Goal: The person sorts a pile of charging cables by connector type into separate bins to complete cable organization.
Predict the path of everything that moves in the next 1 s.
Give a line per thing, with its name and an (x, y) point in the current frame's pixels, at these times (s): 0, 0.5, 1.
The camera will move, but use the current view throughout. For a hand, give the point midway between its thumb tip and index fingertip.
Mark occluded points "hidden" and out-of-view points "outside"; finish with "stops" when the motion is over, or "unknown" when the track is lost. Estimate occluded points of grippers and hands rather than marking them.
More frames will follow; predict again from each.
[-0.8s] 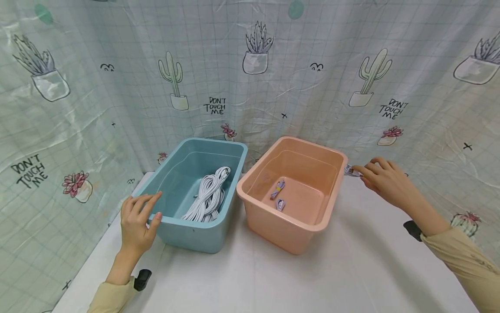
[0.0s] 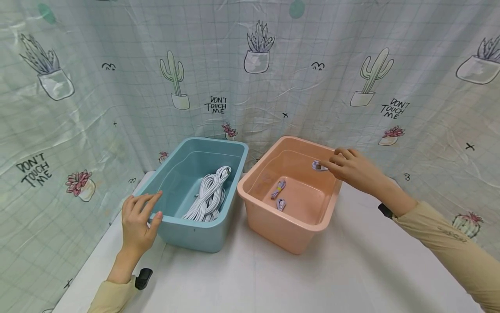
small coiled lavender charging cable: (320, 165) (303, 165) hidden
right hand: (328, 170) (310, 166) unknown

